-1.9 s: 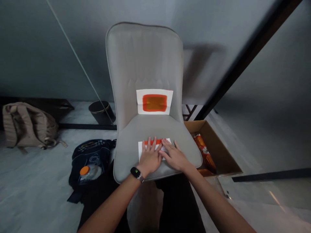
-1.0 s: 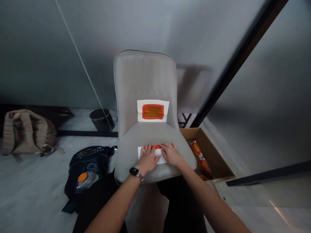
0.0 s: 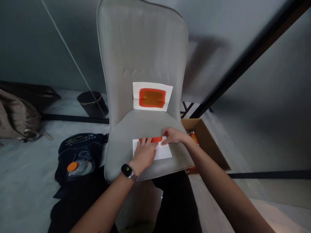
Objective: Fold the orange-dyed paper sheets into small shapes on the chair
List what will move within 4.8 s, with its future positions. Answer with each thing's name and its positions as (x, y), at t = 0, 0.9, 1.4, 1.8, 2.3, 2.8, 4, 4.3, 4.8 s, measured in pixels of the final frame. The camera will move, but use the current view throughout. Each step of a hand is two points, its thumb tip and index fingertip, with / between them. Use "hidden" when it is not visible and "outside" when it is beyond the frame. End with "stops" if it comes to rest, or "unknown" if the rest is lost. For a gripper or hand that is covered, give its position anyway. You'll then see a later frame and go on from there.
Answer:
orange-dyed white paper sheet: (153, 148) (151, 149) (152, 149) (151, 149) (150, 156) (150, 162) (155, 155) stops
left hand: (155, 150)/(157, 144) (156, 145)/(159, 142) (152, 147)/(160, 140) (153, 148)/(161, 140) (157, 148)/(159, 146) (157, 148)/(158, 147) (151, 143)/(156, 138) (154, 141)/(156, 139) (151, 142)/(157, 133)
right hand: (162, 145)/(164, 138) (166, 149)/(158, 145) (166, 149)/(158, 146) (166, 152)/(159, 146) (173, 152)/(173, 146) (168, 155)/(170, 149) (158, 143)/(153, 140) (158, 145)/(152, 141) (156, 146)/(152, 141)

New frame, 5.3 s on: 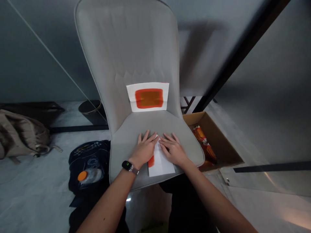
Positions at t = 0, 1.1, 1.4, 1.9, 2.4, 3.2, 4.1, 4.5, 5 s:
orange-dyed white paper sheet: (160, 158) (160, 157) (161, 157) (158, 152) stops
left hand: (153, 145)/(160, 138) (154, 143)/(160, 139) (156, 146)/(160, 137) (155, 161)/(159, 147) (157, 163)/(159, 158) (162, 164)/(157, 154) (161, 168)/(157, 154) (155, 176)/(159, 157) (154, 170)/(156, 164)
right hand: (161, 146)/(157, 142) (173, 162)/(171, 149) (178, 174)/(171, 164) (172, 168)/(166, 169) (163, 161)/(160, 161) (167, 166)/(163, 160) (166, 178)/(161, 166) (164, 181)/(162, 166) (164, 179)/(161, 165)

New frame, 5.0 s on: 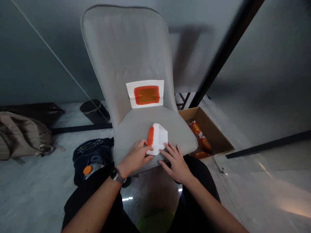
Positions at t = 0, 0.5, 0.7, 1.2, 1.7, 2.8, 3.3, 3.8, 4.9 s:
orange-dyed white paper sheet: (157, 138) (157, 136) (151, 133) (157, 145) (157, 141) (157, 144) (157, 143) (157, 135) (153, 139)
left hand: (153, 155)/(154, 150) (146, 142)/(148, 132) (138, 131)/(142, 126) (148, 131)/(152, 126) (144, 138)/(149, 135) (146, 135)/(151, 130) (148, 136)/(151, 133) (147, 134)/(149, 129) (142, 137)/(144, 137)
right hand: (162, 161)/(159, 151) (162, 117)/(161, 118) (154, 122)/(156, 129) (148, 134)/(149, 131) (154, 130)/(150, 128) (153, 137)/(146, 137) (152, 141)/(150, 134) (168, 150)/(168, 144) (163, 133)/(160, 126)

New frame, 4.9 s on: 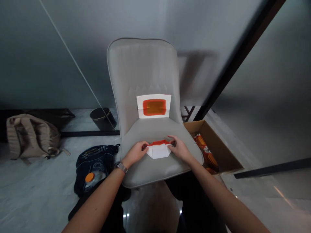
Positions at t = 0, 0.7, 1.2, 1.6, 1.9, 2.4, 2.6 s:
orange-dyed white paper sheet: (158, 150) (158, 152) (160, 147) (158, 156) (157, 156) (161, 155) (158, 155)
left hand: (149, 147)/(150, 148) (146, 155)/(152, 148) (150, 149)/(154, 148) (157, 173)/(156, 157) (159, 176)/(156, 157) (155, 165)/(157, 157) (150, 156)/(149, 150)
right hand: (169, 145)/(167, 137) (172, 155)/(165, 151) (169, 148)/(166, 148) (170, 166)/(164, 158) (159, 175)/(159, 155) (166, 162)/(166, 150) (167, 160)/(166, 151)

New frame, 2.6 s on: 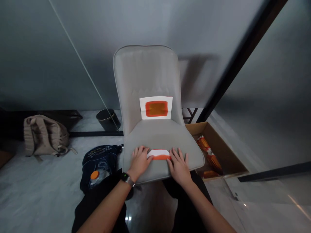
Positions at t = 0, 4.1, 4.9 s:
left hand: (152, 156)/(151, 150) (195, 149)/(192, 147) (151, 142)/(153, 141)
right hand: (168, 160)/(167, 151) (209, 132)/(208, 133) (166, 102)/(168, 102)

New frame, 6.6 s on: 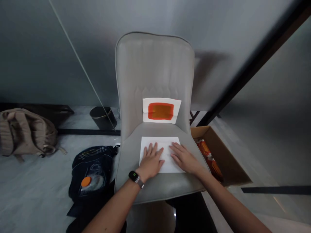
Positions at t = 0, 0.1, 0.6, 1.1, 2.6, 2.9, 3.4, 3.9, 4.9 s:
orange-dyed white paper sheet: (161, 154) (162, 155) (162, 156) (169, 159) (155, 159) (158, 152) stops
left hand: (163, 162)/(163, 149) (162, 162)/(161, 149) (151, 159)/(149, 145) (158, 161)/(157, 147) (146, 150)/(149, 142) (146, 151)/(149, 144) (146, 151)/(148, 142) (147, 148)/(148, 139) (148, 149)/(150, 141)
right hand: (173, 157)/(169, 149) (173, 158)/(169, 149) (180, 162)/(182, 153) (189, 146)/(176, 148) (152, 163)/(148, 150) (155, 152)/(157, 141) (155, 150)/(158, 140) (154, 150)/(157, 140) (153, 151)/(157, 140)

